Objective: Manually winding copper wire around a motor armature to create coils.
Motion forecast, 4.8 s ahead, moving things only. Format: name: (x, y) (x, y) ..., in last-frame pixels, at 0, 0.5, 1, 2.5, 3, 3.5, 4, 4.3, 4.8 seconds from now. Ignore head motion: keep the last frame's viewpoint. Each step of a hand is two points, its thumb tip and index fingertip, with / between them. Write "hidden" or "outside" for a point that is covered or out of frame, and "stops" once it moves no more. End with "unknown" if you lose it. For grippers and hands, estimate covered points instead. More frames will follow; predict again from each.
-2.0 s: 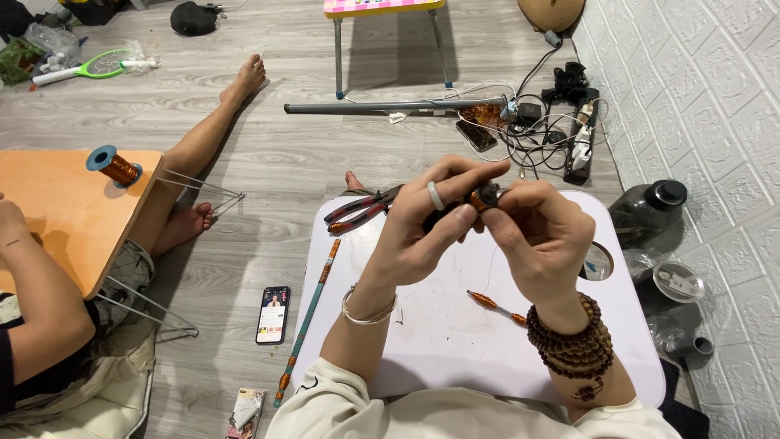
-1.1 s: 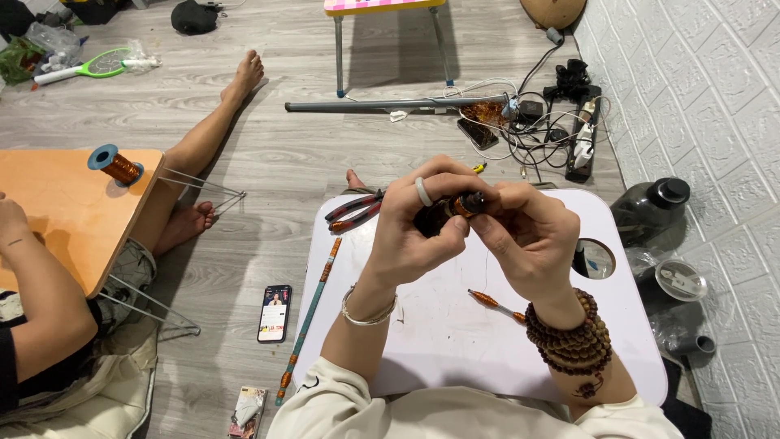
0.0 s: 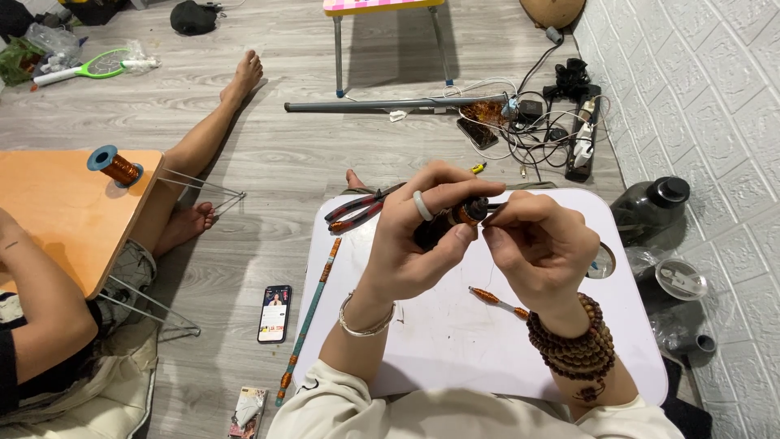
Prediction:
thin copper wire strand: (490, 259) (484, 242) (486, 239) (491, 268) (491, 269) (489, 269) (485, 268) (486, 266) (487, 261)
left hand: (470, 226)/(494, 187) (475, 228)/(501, 196) (474, 228)/(495, 195) (464, 221)/(493, 190) (467, 218)/(494, 192) (463, 220)/(493, 185) (458, 226)/(492, 194) (459, 225)/(491, 198) (460, 213)/(481, 187)
right hand: (490, 228)/(488, 225) (487, 234)/(491, 232) (487, 227)/(493, 232) (484, 220)/(487, 219) (476, 217)/(480, 216) (479, 218)/(482, 219) (482, 224)/(480, 218) (482, 223)/(483, 219) (480, 213)/(479, 215)

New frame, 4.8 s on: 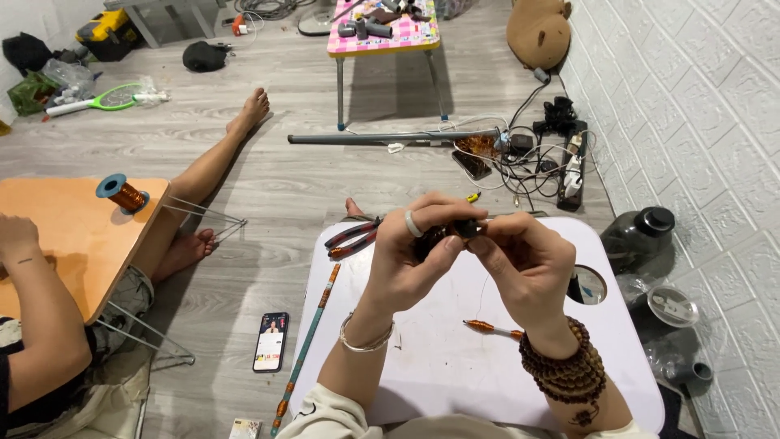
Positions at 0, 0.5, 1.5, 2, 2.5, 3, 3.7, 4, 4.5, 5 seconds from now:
small black motor armature with copper windings: (453, 230) (454, 226) (460, 245) (468, 247) (466, 251) (466, 248) (465, 252) (465, 253) (463, 251) (456, 253)
thin copper wire strand: (484, 283) (489, 287) (480, 251) (484, 254) (490, 263) (491, 259) (486, 265) (485, 266) (482, 262) (472, 260)
left hand: (458, 237)/(477, 213) (465, 233)/(484, 202) (474, 254)/(489, 217) (476, 256)/(492, 216) (485, 263)/(497, 219) (483, 256)/(503, 218) (467, 268)/(499, 236) (473, 268)/(503, 236) (466, 268)/(497, 221) (462, 268)/(487, 221)
right hand: (477, 237)/(476, 240) (480, 243)/(481, 234) (480, 250)/(479, 253) (473, 252)/(476, 254) (486, 267)/(488, 274) (489, 260)/(491, 264) (496, 275)/(497, 265) (499, 277)/(499, 268) (491, 271)/(496, 261) (463, 270)/(473, 265)

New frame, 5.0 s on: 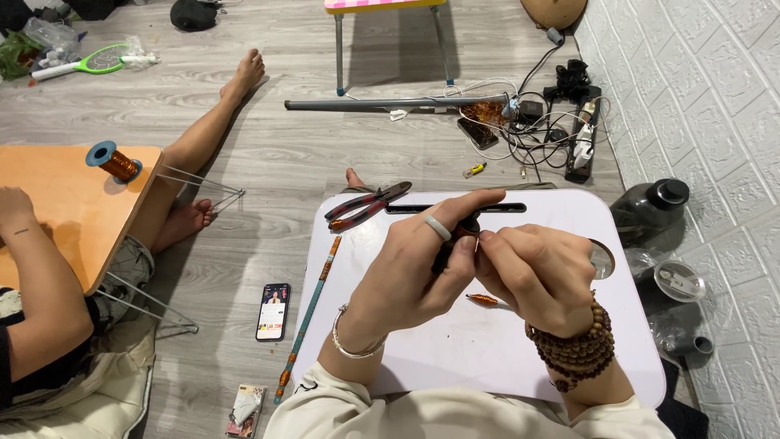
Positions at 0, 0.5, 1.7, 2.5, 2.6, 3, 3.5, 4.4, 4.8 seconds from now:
small black motor armature with copper windings: (463, 230) (467, 235) (467, 236) (474, 230) (476, 233) (485, 225) (469, 219) (470, 224) (470, 228)
thin copper wire strand: (479, 237) (487, 235) (505, 283) (509, 282) (508, 282) (510, 282) (500, 275) stops
left hand: (469, 247)/(498, 195) (479, 248)/(504, 193) (481, 259)/(512, 222) (492, 251)/(515, 210) (492, 255)/(517, 211) (498, 250)/(514, 185) (475, 245)/(507, 201) (481, 232)/(508, 212) (472, 237)/(503, 222)
right hand: (469, 247)/(481, 242) (491, 241)/(495, 236) (499, 253)/(509, 241) (508, 244)/(518, 230) (509, 242)/(518, 235) (509, 240)/(517, 229) (498, 237)/(508, 231) (496, 231)/(503, 232) (494, 234)/(499, 234)

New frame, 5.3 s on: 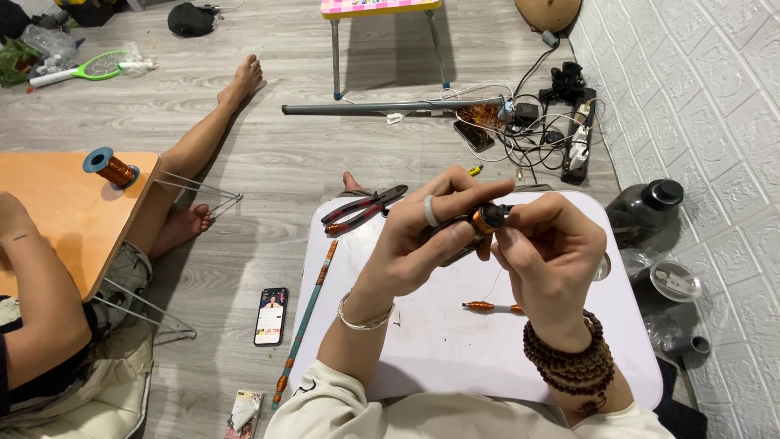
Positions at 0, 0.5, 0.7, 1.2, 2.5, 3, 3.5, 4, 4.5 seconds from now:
small black motor armature with copper windings: (479, 222) (465, 218) (454, 221) (454, 225) (466, 223) (468, 229) (467, 221) (482, 218) (483, 208)
thin copper wire strand: (495, 278) (492, 280) (491, 278) (493, 282) (488, 283) (492, 284) (490, 263) (498, 258) (494, 270)
left hand: (469, 226)/(502, 183) (467, 227)/(498, 195) (465, 233)/(488, 213) (465, 238)/(486, 218) (474, 234)/(503, 205) (475, 247)/(508, 214) (487, 238)/(507, 194) (496, 242)/(506, 188) (486, 220)/(501, 180)
right hand: (499, 229)/(502, 226) (492, 228)/(495, 223) (478, 229)/(487, 229) (477, 232)/(480, 230) (483, 238)/(494, 245) (490, 243)/(503, 249) (492, 230)/(504, 237) (509, 242)/(515, 228) (501, 221)/(506, 227)

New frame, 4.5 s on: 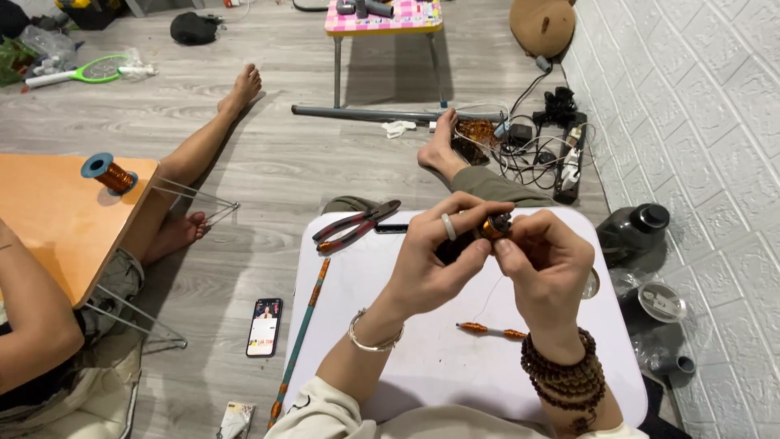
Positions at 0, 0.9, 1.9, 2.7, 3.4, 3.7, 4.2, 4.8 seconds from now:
small black motor armature with copper windings: (486, 229) (483, 206) (479, 212) (476, 211) (473, 220) (479, 216) (468, 217) (463, 219)
thin copper wire strand: (494, 289) (482, 275) (484, 275) (490, 272) (490, 274) (499, 265) (489, 278) (492, 281)
left hand: (489, 240)/(505, 203) (484, 215)/(498, 184) (480, 221)/(496, 194) (475, 219)/(496, 199) (476, 234)/(498, 201) (485, 231)/(493, 186) (472, 228)/(494, 192) (462, 230)/(488, 206)
right hand: (503, 242)/(506, 248) (500, 213)/(502, 223) (495, 222)/(497, 227) (490, 226)/(489, 223) (484, 234)/(484, 234) (499, 221)/(498, 224) (488, 220)/(491, 225) (477, 221)/(476, 229)

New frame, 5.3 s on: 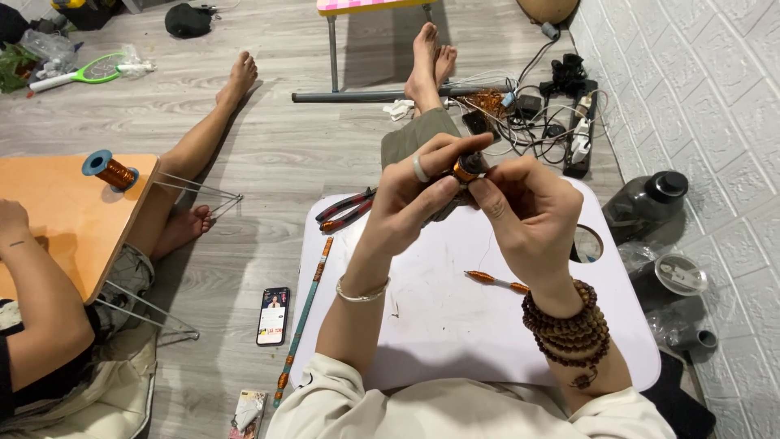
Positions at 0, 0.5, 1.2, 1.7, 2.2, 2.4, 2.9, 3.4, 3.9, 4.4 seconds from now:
small black motor armature with copper windings: (464, 171) (451, 184) (457, 190) (464, 194) (470, 201) (472, 202) (470, 193) (466, 206) (471, 198) (462, 205)
thin copper wire strand: (487, 244) (484, 250) (489, 252) (492, 256) (490, 259) (496, 251) (497, 256) (498, 260) stops
left hand: (451, 179)/(480, 139) (456, 193)/(480, 172) (456, 203)/(485, 171) (474, 200)/(492, 164) (477, 206)/(499, 173) (475, 209)/(499, 177) (464, 199)/(493, 155) (481, 223)/(497, 170) (476, 208)/(499, 161) (464, 214)/(494, 182)
right hand: (477, 174)/(478, 189) (470, 191)/(475, 203) (475, 201)/(480, 205) (485, 207)/(491, 201) (494, 205)/(496, 200) (502, 189)/(506, 192) (493, 206)/(502, 202) (488, 215)/(491, 209) (490, 208)/(497, 207) (481, 217)/(491, 219)

